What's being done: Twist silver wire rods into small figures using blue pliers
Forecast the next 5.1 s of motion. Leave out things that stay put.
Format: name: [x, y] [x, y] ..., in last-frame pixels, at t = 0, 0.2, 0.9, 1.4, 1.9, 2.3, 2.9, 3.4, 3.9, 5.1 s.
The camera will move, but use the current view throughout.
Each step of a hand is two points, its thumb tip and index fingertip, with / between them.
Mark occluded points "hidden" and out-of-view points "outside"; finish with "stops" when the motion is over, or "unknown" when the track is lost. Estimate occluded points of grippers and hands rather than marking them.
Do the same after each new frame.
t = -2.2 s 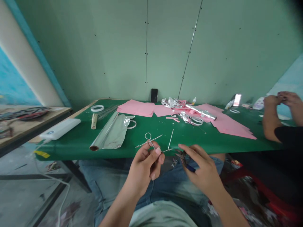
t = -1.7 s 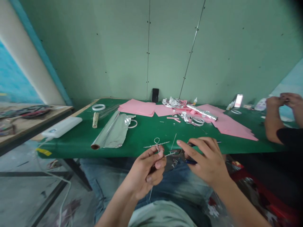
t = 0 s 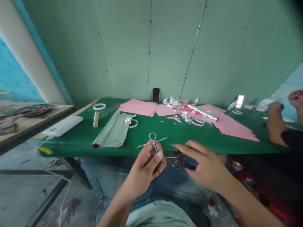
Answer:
twisted silver wire figure: [156, 149] [154, 148] [158, 151] [160, 155] [161, 156] [161, 157] [163, 158] [160, 152] [154, 149] [169, 153]
blue-handled pliers: [186, 162] [190, 161] [189, 160] [191, 162] [192, 164] [191, 164] [192, 166] [191, 167] [186, 168] [197, 150]
left hand: [165, 148]/[161, 155] [162, 147]/[159, 152] [165, 153]/[162, 155] [165, 157]/[163, 160] [167, 159]/[164, 161] [167, 160]/[164, 163] [168, 161]/[165, 162] [168, 153]/[164, 157] [162, 148]/[160, 155] [172, 157]/[172, 150]
right hand: [187, 160]/[172, 146] [192, 157]/[178, 145] [190, 154]/[175, 147] [193, 158]/[176, 151] [194, 159]/[176, 153] [191, 160]/[174, 154] [193, 161]/[175, 157] [191, 161]/[177, 154] [181, 166]/[171, 151] [183, 146]/[183, 144]

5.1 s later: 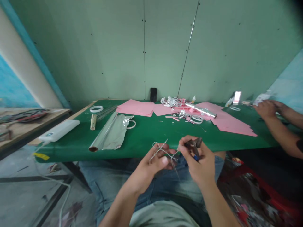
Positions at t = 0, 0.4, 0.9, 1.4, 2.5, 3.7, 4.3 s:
twisted silver wire figure: [167, 153] [174, 159] [171, 157] [167, 161] [168, 162] [169, 163] [170, 164]
blue-handled pliers: [194, 149] [195, 147] [191, 145] [185, 165] [180, 164] [182, 167] [184, 166]
left hand: [170, 157]/[169, 150] [172, 155]/[175, 157] [176, 153]/[174, 163] [168, 154]/[170, 167] [172, 155]/[170, 168] [172, 156]/[170, 170] [173, 156]/[168, 172]
right hand: [180, 145]/[180, 143] [181, 145]/[182, 141] [182, 145]/[184, 134] [179, 171]/[167, 161] [170, 165]/[163, 154] [174, 171]/[161, 159] [174, 170]/[161, 154]

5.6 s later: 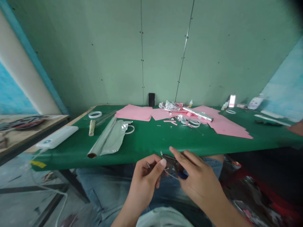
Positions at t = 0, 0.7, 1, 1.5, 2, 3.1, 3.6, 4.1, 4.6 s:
twisted silver wire figure: [165, 167] [176, 187] [177, 172] [177, 168] [161, 146] [166, 145] [157, 145] [164, 149] [158, 152]
blue-handled pliers: [178, 168] [184, 170] [183, 165] [183, 165] [174, 133] [177, 132] stops
left hand: [167, 157]/[165, 173] [169, 167]/[169, 168] [163, 157]/[163, 159] [160, 155]/[161, 158] [154, 143]/[152, 146] [159, 141]/[160, 143] [157, 140]/[157, 143] [156, 145]/[153, 144] [155, 143]/[156, 150]
right hand: [182, 167]/[169, 148] [182, 180]/[167, 180] [179, 169]/[161, 159] [176, 168]/[163, 153] [171, 135]/[173, 130] [161, 138]/[158, 150] [160, 146]/[155, 144] [162, 147]/[160, 158] [158, 152]/[153, 152]

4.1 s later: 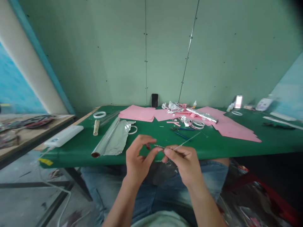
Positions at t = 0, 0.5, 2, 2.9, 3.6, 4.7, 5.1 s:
twisted silver wire figure: [167, 151] [160, 153] [165, 153] [165, 157] [164, 154] [168, 164] [165, 157]
left hand: [159, 146]/[156, 145] [158, 144]/[158, 151] [159, 150]/[159, 150] [158, 146]/[159, 155] [164, 151]/[162, 157] [163, 156]/[165, 160] [150, 146]/[156, 150]
right hand: [164, 148]/[163, 159] [160, 154]/[155, 153] [163, 152]/[162, 164] [162, 150]/[163, 158] [166, 155]/[164, 156] [163, 157]/[166, 166] [165, 155]/[165, 160]

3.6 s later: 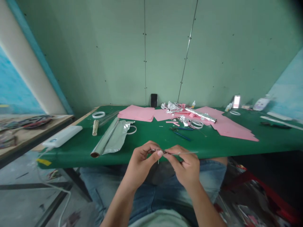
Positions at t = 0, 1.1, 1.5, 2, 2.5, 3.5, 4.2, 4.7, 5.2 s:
twisted silver wire figure: [164, 153] [167, 163] [164, 156] [165, 158] [166, 157] [174, 163] [166, 159] [171, 165] [163, 160]
left hand: [164, 151]/[162, 157] [162, 155]/[165, 159] [150, 146]/[156, 150] [162, 155]/[161, 161] [164, 153]/[158, 166] [158, 156]/[159, 155] [162, 151]/[161, 163] [163, 152]/[165, 158] [163, 149]/[161, 163]
right hand: [165, 154]/[164, 156] [163, 156]/[165, 166] [165, 154]/[165, 160] [168, 156]/[166, 163] [170, 156]/[167, 162] [174, 154]/[174, 167] [168, 161]/[166, 163] [168, 152]/[170, 161] [167, 159]/[165, 163]

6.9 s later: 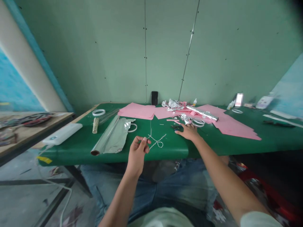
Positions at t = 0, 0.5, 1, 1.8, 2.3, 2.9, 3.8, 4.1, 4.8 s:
twisted silver wire figure: [153, 140] [154, 137] [169, 144] [163, 144] [164, 145] [165, 139] [154, 145] [154, 146] [157, 149]
blue-handled pliers: [179, 129] [183, 129] [190, 137] [186, 164] [182, 166] [186, 148] [183, 174] [182, 172] [180, 172]
left hand: [148, 136]/[144, 142] [148, 139]/[147, 135] [166, 147]/[166, 141] [156, 145]/[155, 153] [156, 146]/[156, 153] [157, 145]/[160, 147] [159, 149]/[158, 153] [159, 151]/[158, 153] [161, 155]/[160, 156]
right hand: [178, 128]/[180, 124] [175, 125]/[176, 125] [177, 139]/[175, 134] [183, 164]/[184, 145] [187, 163]/[178, 144] [172, 146]/[173, 138] [179, 171]/[176, 157] [180, 171]/[174, 153] [182, 170]/[172, 153]

